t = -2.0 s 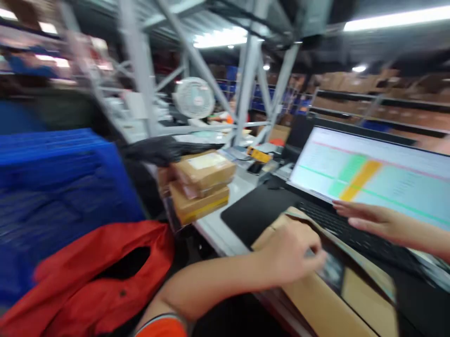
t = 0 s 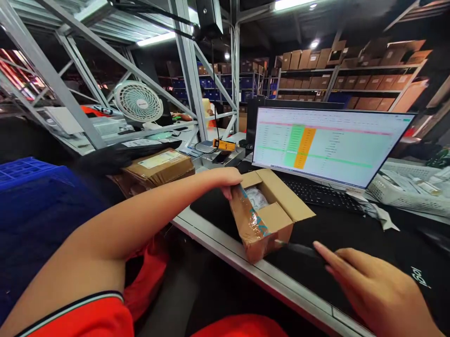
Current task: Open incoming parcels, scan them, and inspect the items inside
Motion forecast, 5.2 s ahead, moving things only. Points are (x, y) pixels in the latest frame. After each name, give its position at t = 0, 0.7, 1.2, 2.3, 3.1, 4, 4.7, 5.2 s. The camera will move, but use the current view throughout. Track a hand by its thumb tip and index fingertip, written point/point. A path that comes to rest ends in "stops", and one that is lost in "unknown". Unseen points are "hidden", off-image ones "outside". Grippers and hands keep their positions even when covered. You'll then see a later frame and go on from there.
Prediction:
small brown cardboard box: (264, 223) (267, 216) (263, 216) (260, 213) (263, 219) (264, 217) (262, 221) (243, 216)
black utility knife: (301, 249) (291, 244) (292, 247) (285, 238) (344, 236) hidden hidden (339, 240)
translucent plastic bag: (256, 198) (256, 198) (256, 198) (256, 198) (256, 198) (256, 198) (245, 197) (412, 175)
right hand: (340, 269)/(324, 244) (325, 258)/(303, 241) (329, 256)/(312, 239) (321, 251)/(305, 237) (350, 239)/(345, 232) (295, 244)/(302, 249) (251, 208)/(251, 194) (413, 171)/(409, 160)

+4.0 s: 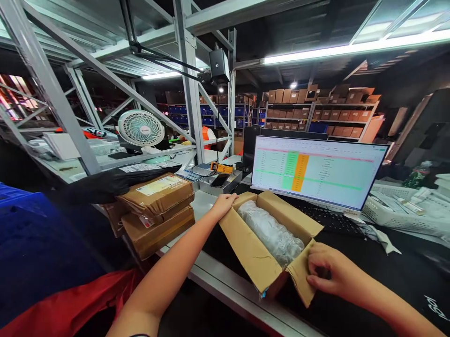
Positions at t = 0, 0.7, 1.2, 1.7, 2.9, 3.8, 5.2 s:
small brown cardboard box: (273, 245) (273, 248) (253, 243) (237, 252) (210, 203) stops
translucent plastic bag: (271, 233) (255, 224) (410, 201) hidden (336, 268) (321, 281) (327, 279)
oval light-blue zip case with pink star note: hidden hidden hidden hidden (316, 262) (317, 243) (314, 236)
left hand: (238, 194)/(239, 199) (253, 230)/(249, 229) (228, 217)/(223, 228) (263, 317)/(265, 268) (323, 274)/(328, 256) (317, 257)/(299, 226) (304, 232)/(295, 219)
right hand: (310, 277)/(320, 282) (258, 235)/(256, 219) (406, 196)/(398, 184) unknown

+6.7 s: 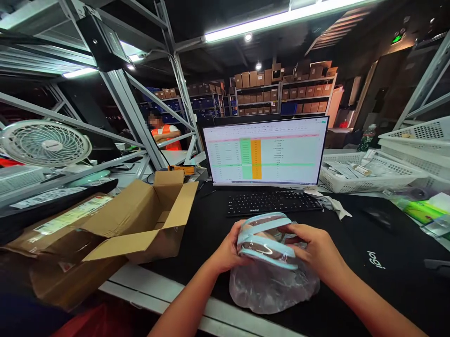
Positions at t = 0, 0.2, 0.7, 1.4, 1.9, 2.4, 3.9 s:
oval light-blue zip case with pink star note: (267, 242) (266, 250) (268, 252) (271, 250) (278, 250) (274, 233) (274, 233)
beige adhesive bra cups: (271, 240) (271, 249) (272, 254) (281, 247) (313, 199) (274, 219) (276, 255)
left hand: (256, 267)/(250, 224) (255, 252)/(252, 228) (259, 251)/(257, 230) (255, 241)/(253, 227) (246, 265)/(265, 237) (269, 241)/(252, 206) (264, 246)/(264, 244)
right hand: (284, 243)/(276, 230) (280, 254)/(271, 229) (271, 251)/(270, 241) (296, 251)/(286, 251) (320, 204)/(322, 198) (286, 219)/(294, 204) (291, 237)/(283, 232)

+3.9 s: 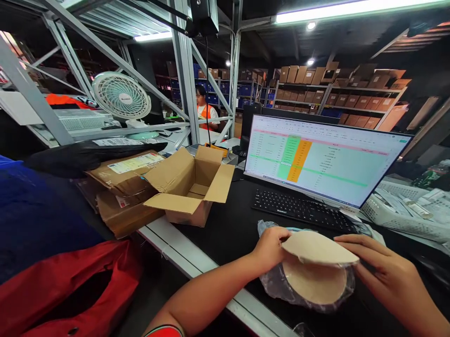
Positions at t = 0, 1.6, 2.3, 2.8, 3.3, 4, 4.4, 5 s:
oval light-blue zip case with pink star note: (322, 242) (322, 242) (322, 242) (322, 242) (320, 254) (318, 270) (315, 252) (323, 263)
beige adhesive bra cups: (317, 265) (294, 246) (298, 253) (297, 252) (310, 272) (386, 242) (384, 333) (418, 268)
left hand: (299, 249)/(299, 247) (287, 227)/(287, 234) (289, 229)/(287, 240) (287, 228)/(288, 239) unknown
right hand: (347, 254)/(335, 245) (306, 253)/(300, 243) (309, 265)/(298, 258) (308, 263)/(298, 256) (304, 251)/(297, 244) (371, 242)/(376, 224) outside/(408, 326) (421, 267)/(449, 263)

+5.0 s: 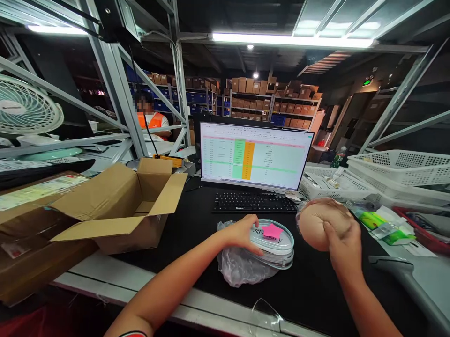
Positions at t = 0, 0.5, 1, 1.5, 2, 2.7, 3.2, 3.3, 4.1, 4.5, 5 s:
oval light-blue zip case with pink star note: (271, 243) (260, 247) (253, 261) (252, 260) (239, 225) (242, 232) (251, 237) (253, 235) (248, 223) (262, 253) (244, 259)
beige adhesive bra cups: (324, 224) (283, 227) (263, 250) (251, 259) hidden hidden hidden hidden hidden hidden hidden
left hand: (260, 258)/(261, 227) (242, 254)/(255, 252) (241, 276)/(243, 248) (240, 279)/(234, 234) (221, 233)/(225, 216) (229, 248)/(235, 231) (232, 255)/(238, 220) (233, 257)/(242, 224) (249, 238)/(248, 226) (252, 277)/(258, 244) (241, 256)/(240, 253)
right hand: (324, 223)/(338, 214) (285, 227)/(284, 217) (258, 258)/(260, 265) (258, 291)/(252, 274) (265, 246)/(263, 236) (273, 233)/(270, 231) (292, 234)/(285, 230) (296, 230)/(289, 226) (268, 259)/(260, 257) (296, 232)/(288, 231) (302, 220)/(301, 220)

